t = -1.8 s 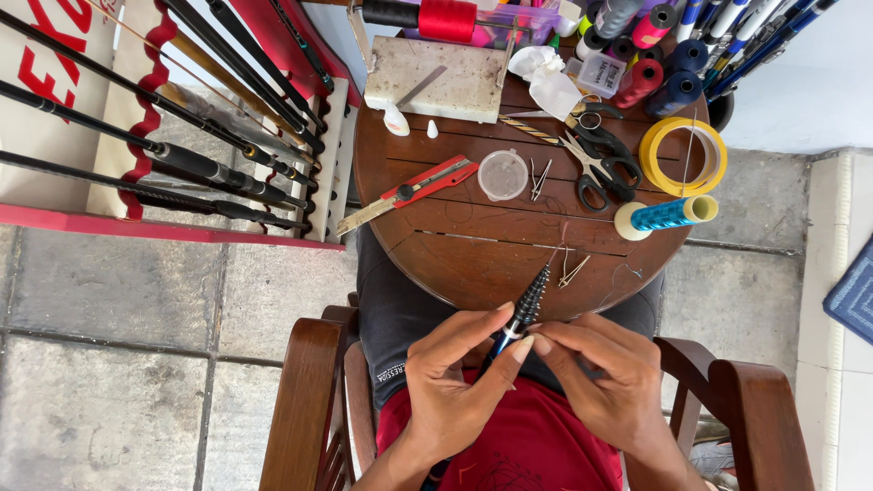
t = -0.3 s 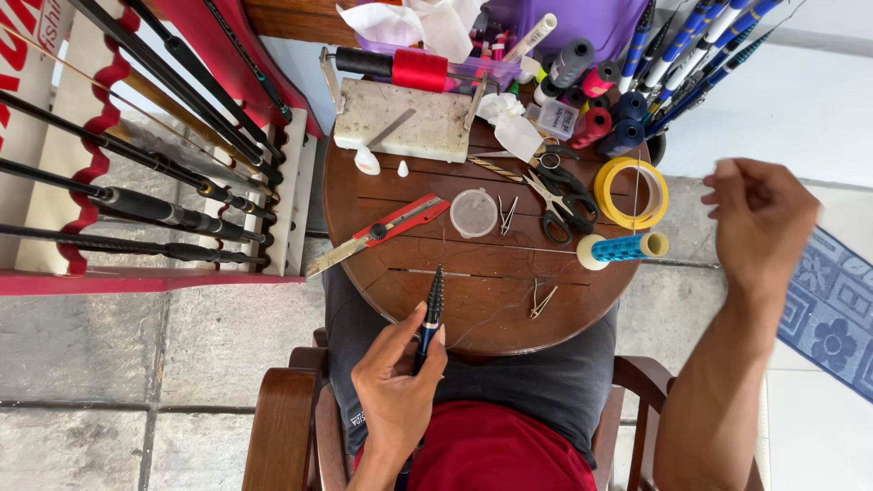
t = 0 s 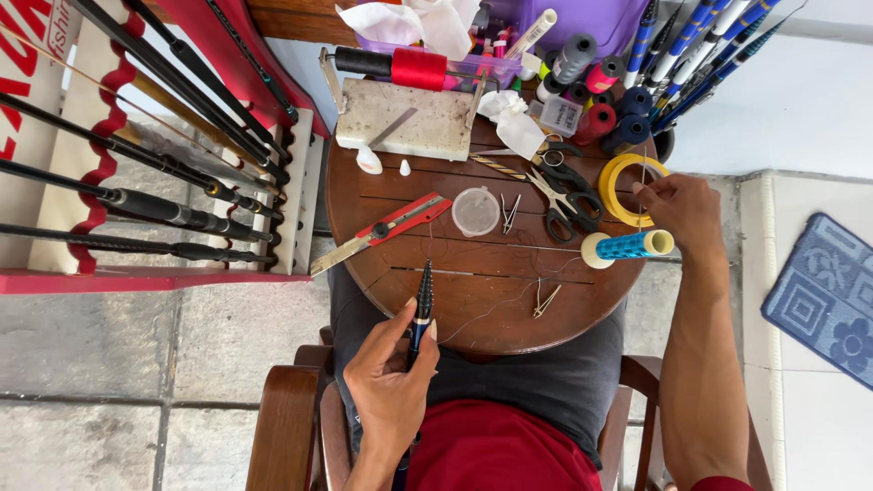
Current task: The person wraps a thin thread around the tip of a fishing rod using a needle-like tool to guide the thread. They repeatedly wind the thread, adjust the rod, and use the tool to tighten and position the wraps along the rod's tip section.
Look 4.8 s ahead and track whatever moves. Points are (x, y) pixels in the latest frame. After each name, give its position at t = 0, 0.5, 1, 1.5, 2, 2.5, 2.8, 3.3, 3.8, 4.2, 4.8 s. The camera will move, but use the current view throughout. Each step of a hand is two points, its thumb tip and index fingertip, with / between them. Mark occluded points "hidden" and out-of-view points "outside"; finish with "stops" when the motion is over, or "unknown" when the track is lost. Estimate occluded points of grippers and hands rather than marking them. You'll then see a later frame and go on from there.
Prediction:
blue telescopic fishing rod: (420, 327) (410, 323) (418, 323) (418, 321) (429, 324) (454, 358) (455, 364) (456, 365) (435, 355) (446, 348) (457, 345)
thin needle-like tool: (642, 187) (582, 213) (509, 244) (502, 240) (513, 248) (530, 356) (529, 361) (531, 360) (624, 322) (657, 185) (636, 191)
thin blue thread strand: (472, 322) (469, 310) (468, 313) (467, 308) (473, 321) (492, 336) (494, 344) (496, 343) (486, 336) (503, 327) (505, 324)
left hand: (431, 333)/(414, 301) (422, 323)/(404, 294) (432, 323)/(415, 295) (431, 321)/(415, 293) (440, 325)/(426, 297) (467, 353)/(449, 331) (469, 361)/(452, 334) (471, 363)/(454, 332) (449, 355)/(433, 326) (461, 351)/(443, 319) (472, 346)/(456, 313)
right hand: (639, 185)/(646, 199) (689, 210)/(686, 206) (515, 248)/(516, 248) (509, 243)/(512, 244) (523, 260)/(527, 262) (545, 369)/(551, 359) (542, 373)/(549, 363) (547, 372)/(554, 365) (645, 336)/(656, 336) (655, 190)/(659, 198) (727, 206)/(714, 218)

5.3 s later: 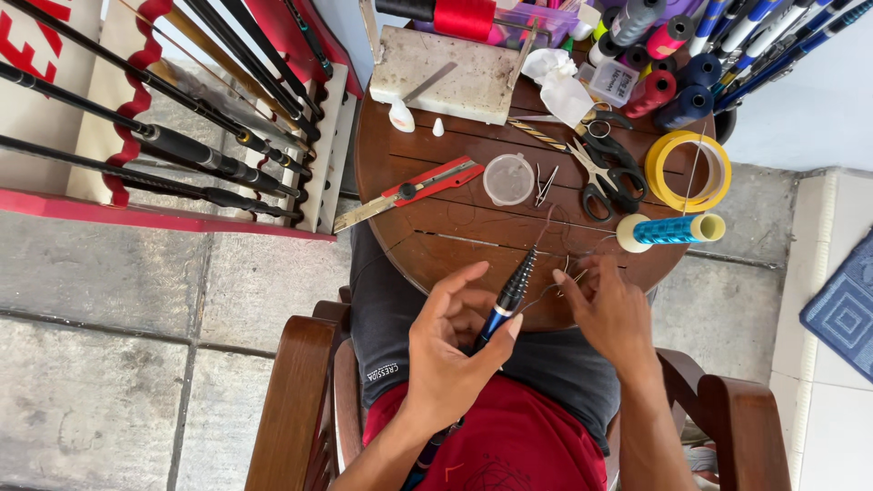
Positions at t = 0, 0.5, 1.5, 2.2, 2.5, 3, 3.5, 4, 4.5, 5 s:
blue telescopic fishing rod: (495, 322) (492, 336) (497, 318) (491, 314) (489, 316) (494, 316) (466, 309) (452, 325) (465, 346) (478, 354)
gold nail clipper: (569, 278) (564, 296) (533, 272) (522, 279) (524, 280) (531, 280) (597, 288) (557, 292) stops
thin blue thread strand: (540, 295) (547, 280) hidden hidden hidden hidden (532, 257) (511, 256) (525, 276) (544, 294)
left hand: (515, 320)/(488, 265) (524, 301)/(525, 330) (514, 322)/(510, 282) (507, 314)/(506, 279) (505, 313)/(505, 280) (508, 313)/(508, 280) (494, 298)/(479, 277) (474, 294)/(463, 278) (486, 310)/(478, 293) (500, 333)/(491, 317)
right hand: (560, 276)/(584, 270) (559, 304)/(570, 308) (555, 302)/(525, 216) (545, 306)/(509, 261) (547, 305)/(512, 263) (548, 296)/(519, 269) (580, 303)/(578, 263) (556, 377)/(552, 374) (601, 438)/(603, 466) outside

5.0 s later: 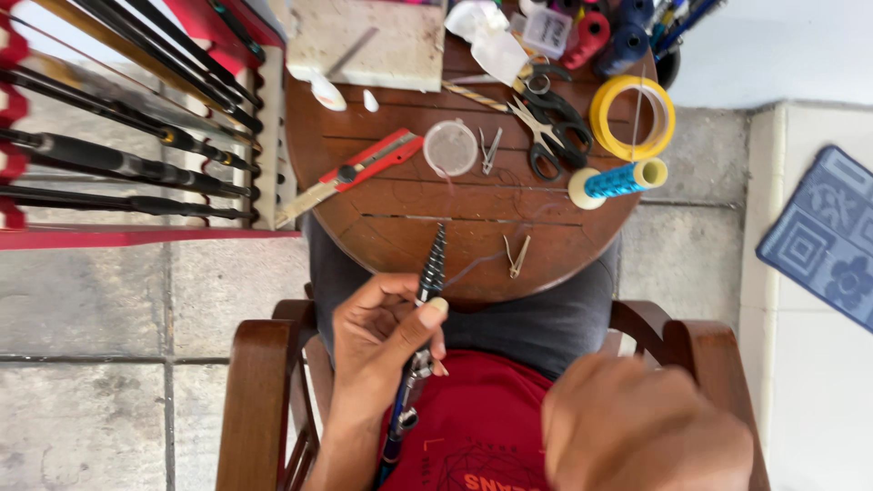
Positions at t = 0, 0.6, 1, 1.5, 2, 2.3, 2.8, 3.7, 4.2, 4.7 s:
blue telescopic fishing rod: (419, 334) (419, 343) (407, 346) (398, 353) (402, 345) (412, 352) (415, 349) (411, 346) (418, 354) (409, 359)
thin blue thread strand: (480, 262) (480, 295) (494, 287) (503, 281) (505, 281) (507, 288) (502, 294) (495, 300) stops
left hand: (439, 309)/(428, 294) (447, 314)/(429, 309) (414, 301)/(442, 314) (421, 312)/(421, 305) (438, 319)/(422, 296) (430, 316)/(444, 313) (449, 332)/(430, 310) (447, 322)/(442, 306) (440, 326)/(450, 321) (446, 342)/(429, 330)
right hand: (634, 464)/(618, 488) (519, 306)/(516, 304) (548, 288)/(553, 297) (566, 279)/(568, 283) (565, 281)/(567, 284) (560, 287)/(560, 288) (553, 293)/(554, 297) (543, 312)/(547, 313) (546, 306)/(548, 308) (547, 305)/(547, 306)

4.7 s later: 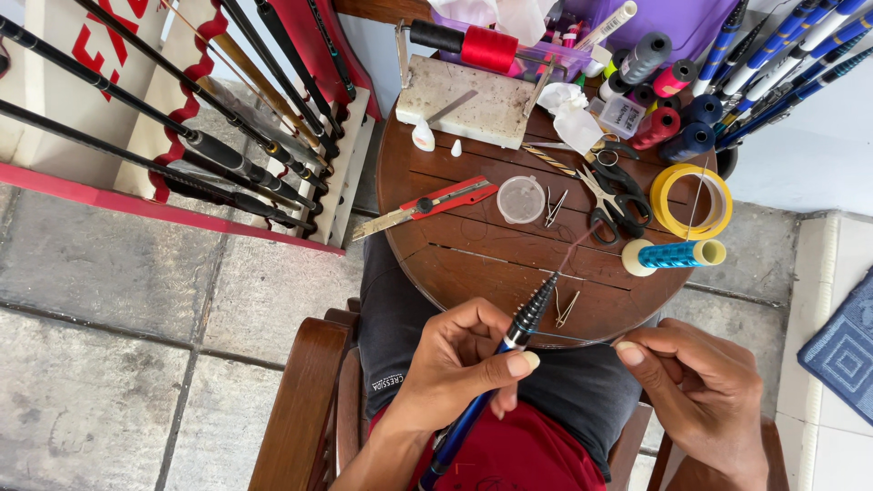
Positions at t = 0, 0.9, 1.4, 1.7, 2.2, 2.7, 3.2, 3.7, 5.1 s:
blue telescopic fishing rod: (494, 371) (510, 376) (516, 356) (527, 332) (455, 321) (493, 363) (487, 369) (483, 366) (481, 373)
thin blue thread strand: (576, 338) (584, 343) (575, 325) (611, 275) (529, 279) (545, 327) (541, 339) (537, 344) (546, 349)
left hand: (531, 361)/(513, 349) (536, 341)/(556, 354) (540, 305)/(552, 348) (557, 277)/(561, 324) (468, 263)/(490, 304) (510, 322)/(528, 360) (492, 330)/(529, 359) (527, 376)/(489, 352) (519, 377)/(484, 357)
right hand: (621, 348)/(620, 350) (618, 353)/(622, 353) (616, 343)/(610, 332) (706, 226)/(683, 225) (788, 354)/(752, 311) (569, 352)/(543, 285) (572, 348)/(568, 352) (568, 362)/(565, 361) (589, 365)/(585, 361)

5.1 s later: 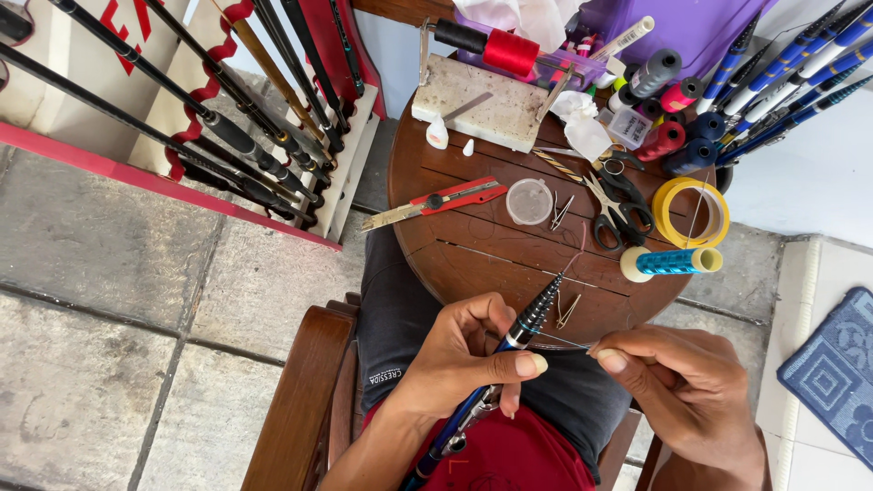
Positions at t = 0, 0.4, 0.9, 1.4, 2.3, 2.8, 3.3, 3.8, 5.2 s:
blue telescopic fishing rod: (501, 361) (504, 373) (508, 373) (512, 369) (516, 363) (514, 359) (515, 354) (503, 342) (494, 342)
left hand: (539, 366)/(504, 347) (532, 348)/(531, 359) (545, 370)/(520, 358) (550, 381)/(525, 325) (546, 363)/(535, 334) (545, 356)/(536, 328) (549, 354)/(535, 328) (529, 340)/(520, 320) (524, 340)/(517, 322)

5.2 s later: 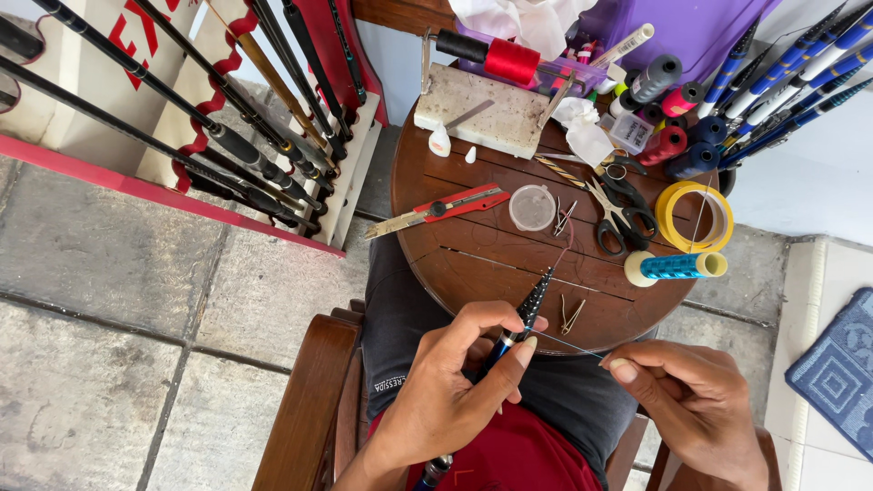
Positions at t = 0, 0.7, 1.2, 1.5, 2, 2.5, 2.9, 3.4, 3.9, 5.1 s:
blue telescopic fishing rod: (496, 355) (502, 360) (498, 359) (501, 360) (505, 366) (509, 365) (510, 363) (514, 370) (514, 372) (496, 342)
thin blue thread strand: (569, 345) (567, 348) (567, 347) (572, 351) (566, 352) (574, 355) (578, 355) (579, 361) (576, 357) (548, 313)
left hand: (526, 352)/(518, 334) (534, 355)/(521, 337) (527, 358)/(524, 338) (529, 359)/(518, 339) (542, 362)/(521, 338) (546, 361)/(530, 336) (547, 359)/(530, 337) (540, 368)/(531, 348) (570, 366)/(561, 367) (531, 324)/(517, 353)
right hand: (617, 370)/(608, 366) (614, 373)/(605, 366) (609, 372)/(600, 366) (606, 373)/(599, 367) (606, 374)/(598, 369) (612, 377)/(605, 372) (612, 375)/(605, 370) (609, 378)/(601, 371) (606, 377)/(600, 370) (588, 296)/(562, 284)

